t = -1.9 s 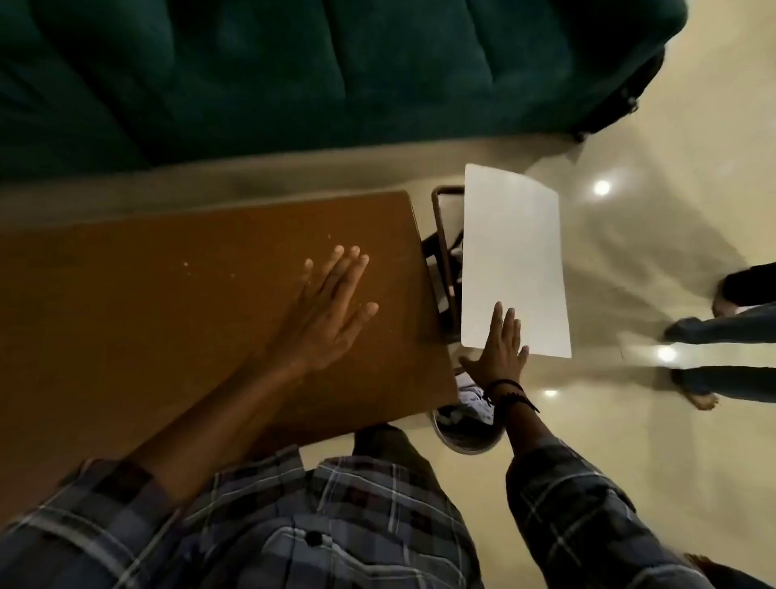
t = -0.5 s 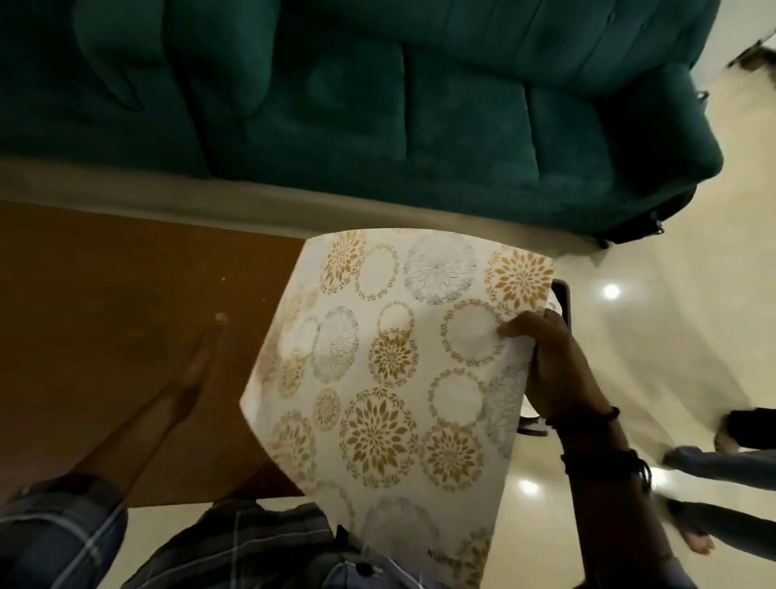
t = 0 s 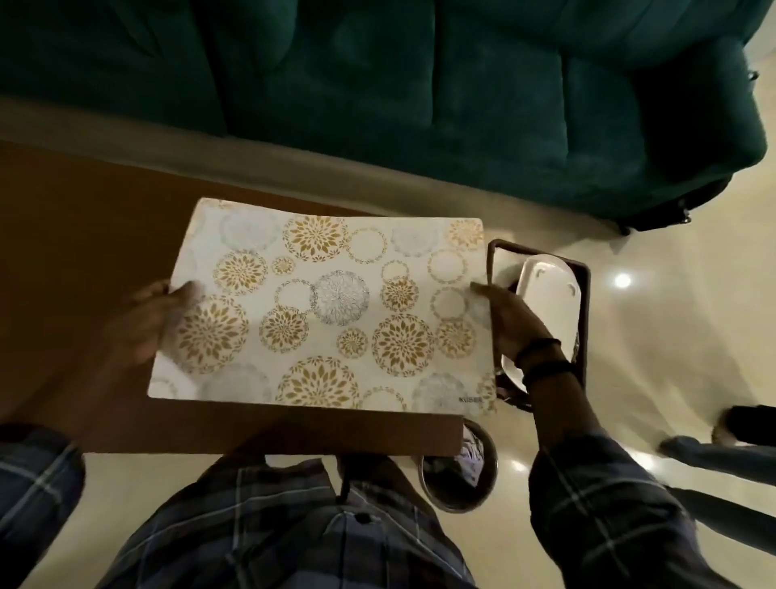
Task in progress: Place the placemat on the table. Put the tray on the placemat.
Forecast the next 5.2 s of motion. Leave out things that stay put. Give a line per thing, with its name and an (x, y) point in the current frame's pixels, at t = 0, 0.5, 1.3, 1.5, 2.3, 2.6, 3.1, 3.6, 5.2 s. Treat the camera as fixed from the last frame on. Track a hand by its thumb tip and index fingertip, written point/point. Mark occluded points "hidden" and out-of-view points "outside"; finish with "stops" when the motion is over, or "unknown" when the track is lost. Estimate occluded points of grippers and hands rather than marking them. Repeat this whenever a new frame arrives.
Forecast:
white placemat with gold floral circles: hidden (268, 326) (234, 320) (235, 320) (214, 309) stops
leaf-patterned serving tray: (548, 310) (548, 310) (548, 310) (548, 310) (548, 310) (548, 310) (542, 317) (543, 321) (324, 322)

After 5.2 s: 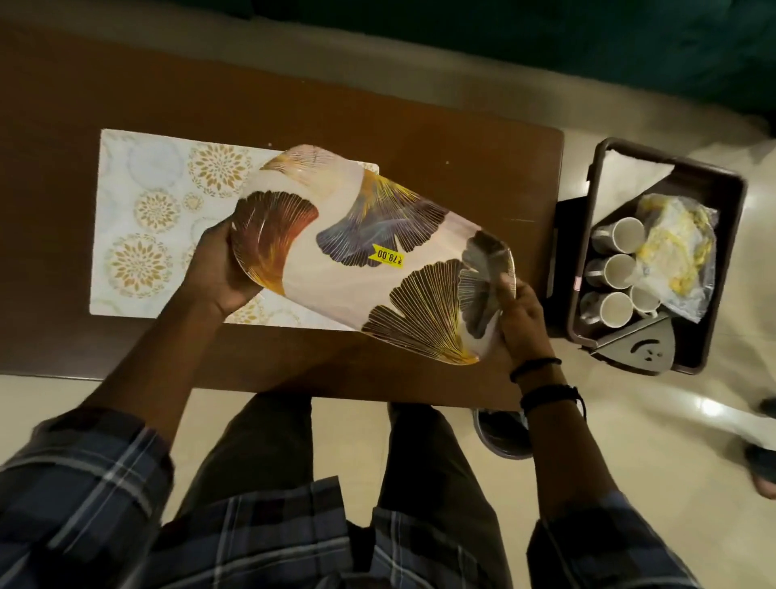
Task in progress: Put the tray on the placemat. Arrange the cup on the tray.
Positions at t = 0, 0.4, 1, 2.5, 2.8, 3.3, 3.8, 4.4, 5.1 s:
leaf-patterned serving tray: (373, 253) (303, 259) (247, 244) stops
small white cup: (609, 310) (609, 310) (609, 310) (609, 310) (609, 310) (615, 309) (618, 313) (638, 324) (462, 259)
small white cup: (614, 271) (614, 271) (614, 271) (614, 271) (614, 271) (614, 271) (623, 271) (616, 264) (390, 234)
left hand: (248, 209)/(268, 206) (176, 244)/(180, 235) (120, 246)/(115, 224) (423, 278)/(420, 226) (526, 291)/(531, 241) (613, 285)/(617, 259) (603, 286)/(628, 246) (606, 285)/(617, 240) (410, 255)/(392, 204)
right hand: (494, 279)/(486, 278) (402, 263)/(401, 261) (324, 254)/(335, 245) (537, 298)/(581, 301) (596, 314)/(633, 317) (597, 307)/(621, 309) (601, 314)/(629, 312) (614, 325)/(642, 327) (434, 268)/(472, 244)

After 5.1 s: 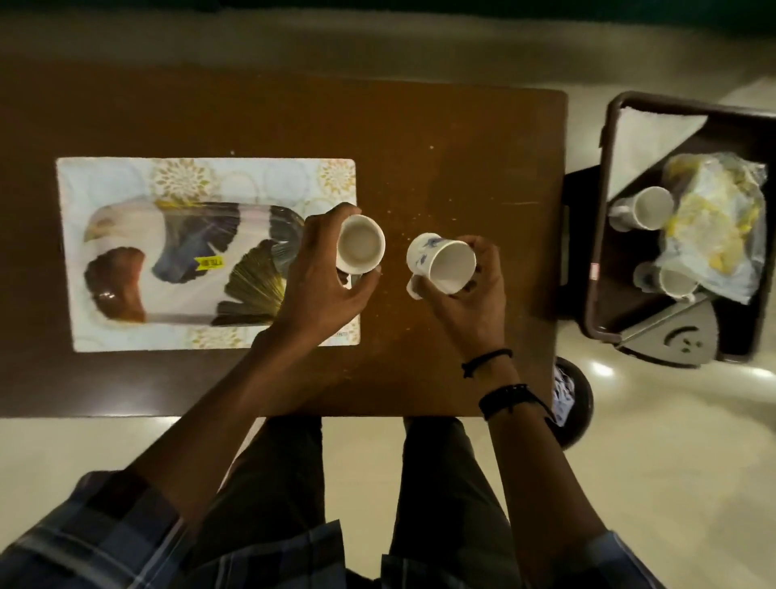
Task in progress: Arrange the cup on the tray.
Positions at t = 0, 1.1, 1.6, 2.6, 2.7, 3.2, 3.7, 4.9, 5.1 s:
small white cup: (445, 265) (228, 295) stops
small white cup: (358, 245) (184, 295) (180, 297) hidden hidden hidden hidden (179, 301) (179, 301)
small white cup: (646, 209) (646, 209) (646, 209) (646, 209) (646, 209) (647, 211) (578, 229) (163, 239) (171, 241)
small white cup: (669, 281) (669, 281) (669, 281) (669, 281) (669, 281) (664, 279) (633, 283) (234, 251) (226, 249)
left hand: (382, 268)/(355, 211) (194, 314)/(163, 268) (199, 316)/(143, 258) (585, 260)/(594, 198) (609, 256)/(622, 194) (638, 232)/(664, 183) (581, 258)/(583, 202) (169, 260)/(149, 211) (175, 257)/(157, 211)
right hand: (412, 279)/(455, 246) (203, 314)/(220, 268) (209, 320)/(238, 253) (626, 287)/(669, 273) (637, 288)/(683, 277) (651, 278)/(705, 268) (605, 285)/(647, 279) (226, 272)/(219, 220) (217, 271)/(214, 220)

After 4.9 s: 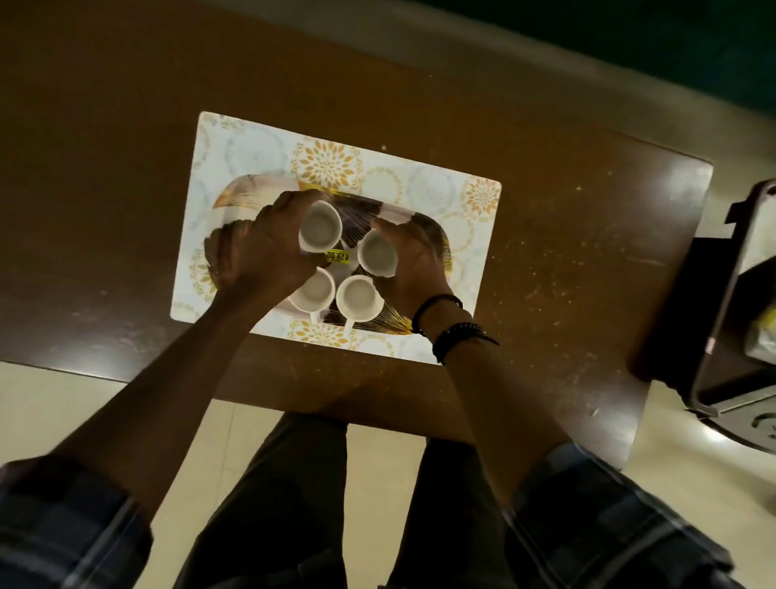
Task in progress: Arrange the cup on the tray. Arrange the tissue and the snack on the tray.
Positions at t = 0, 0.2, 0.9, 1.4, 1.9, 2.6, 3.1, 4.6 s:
small white cup: (319, 227) (320, 230) (315, 244) stops
brown plastic bin: (742, 316) (742, 316) (742, 316) (742, 316) (742, 316) (752, 311) (650, 269) (599, 264)
metal smiley-face napkin holder: (752, 420) (752, 420) (752, 420) (752, 420) (752, 420) (727, 416) (630, 386) (572, 374)
folded white tissues: (764, 233) (764, 233) (764, 233) (764, 233) (764, 233) (769, 231) (653, 172) (558, 173)
clear bag of yellow snack packets: (763, 333) (763, 333) (763, 333) (763, 333) (763, 333) outside (679, 266) (609, 265)
left hand: (328, 252)/(323, 198) (331, 250)/(324, 198) (330, 282)/(315, 206) (462, 269)/(446, 193) (694, 354)/(686, 283) (700, 366)/(684, 334) (573, 352)/(561, 319) (554, 352)/(547, 317)
right hand: (374, 275)/(378, 220) (363, 272)/(369, 218) (361, 293)/(368, 219) (495, 286)/(545, 244) outside outside (768, 376)/(740, 384) (598, 371)/(614, 383)

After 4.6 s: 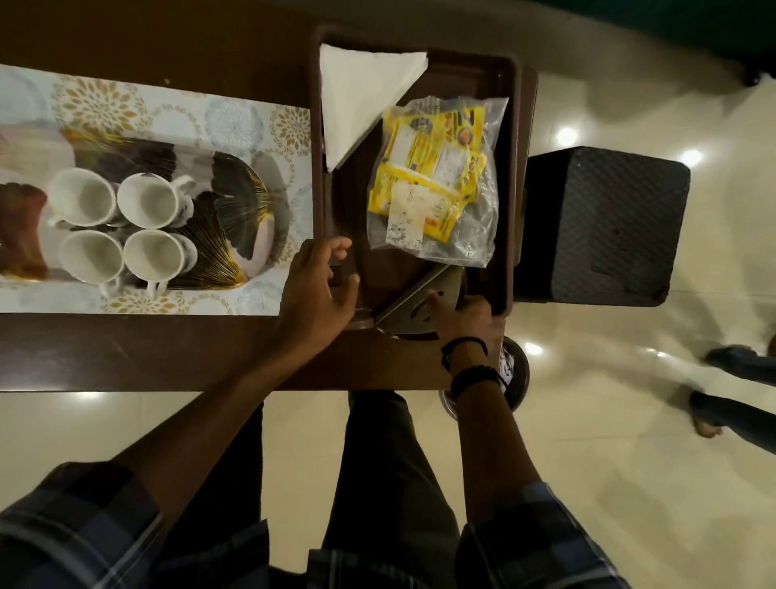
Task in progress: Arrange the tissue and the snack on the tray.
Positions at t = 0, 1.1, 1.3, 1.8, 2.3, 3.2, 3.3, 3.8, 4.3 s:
metal smiley-face napkin holder: (427, 304) (6, 111) outside (26, 134) (17, 161) stops
folded white tissues: (360, 92) (360, 92) (360, 92) (360, 92) (361, 84) (320, 97) (248, 95) outside hidden
left hand: (358, 277)/(347, 242) (11, 133)/outside (7, 137)/outside (26, 168)/(23, 120) (131, 145)/(119, 91) (108, 216)/(98, 174) (60, 209)/(71, 188) unknown
right hand: (430, 294)/(455, 304) (82, 134)/(74, 86) (73, 138)/(56, 95) (110, 146)/(131, 105) (336, 115)/(358, 118) (287, 109)/(297, 96) (212, 112)/(218, 78) unknown

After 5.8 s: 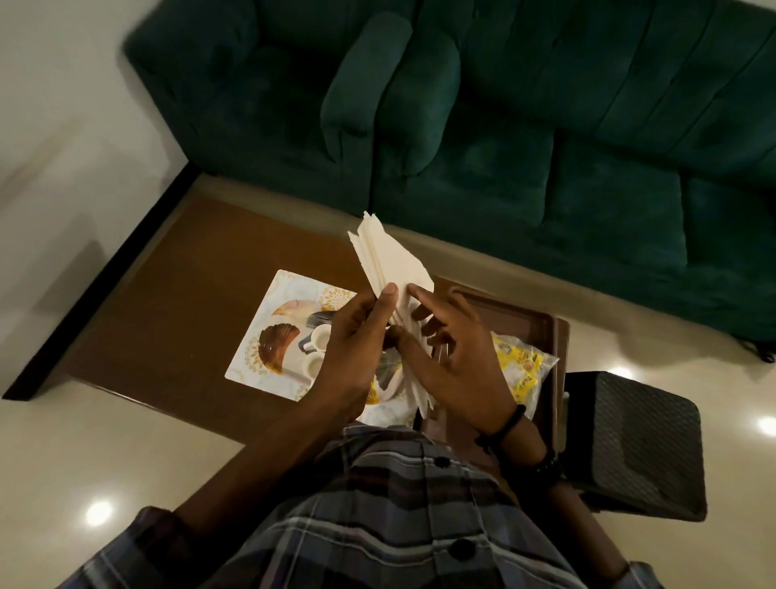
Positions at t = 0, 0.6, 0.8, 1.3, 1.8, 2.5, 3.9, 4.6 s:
folded white tissues: (395, 285) (428, 315) (413, 317) (441, 313) (441, 317) (444, 312) (449, 316) (439, 305)
left hand: (393, 287)/(409, 290) (418, 314)/(428, 305) (407, 307)/(410, 295) (428, 307)/(438, 299) (424, 311)/(440, 312) (421, 308)/(430, 295) (431, 313)/(428, 293) (421, 306)/(429, 299)
right hand: (398, 328)/(409, 285) (448, 324)/(448, 301) (488, 310)/(489, 291) (445, 322)/(439, 301) (443, 329)/(442, 296) (434, 333)/(433, 307) (452, 322)/(471, 288) (434, 337)/(432, 309)

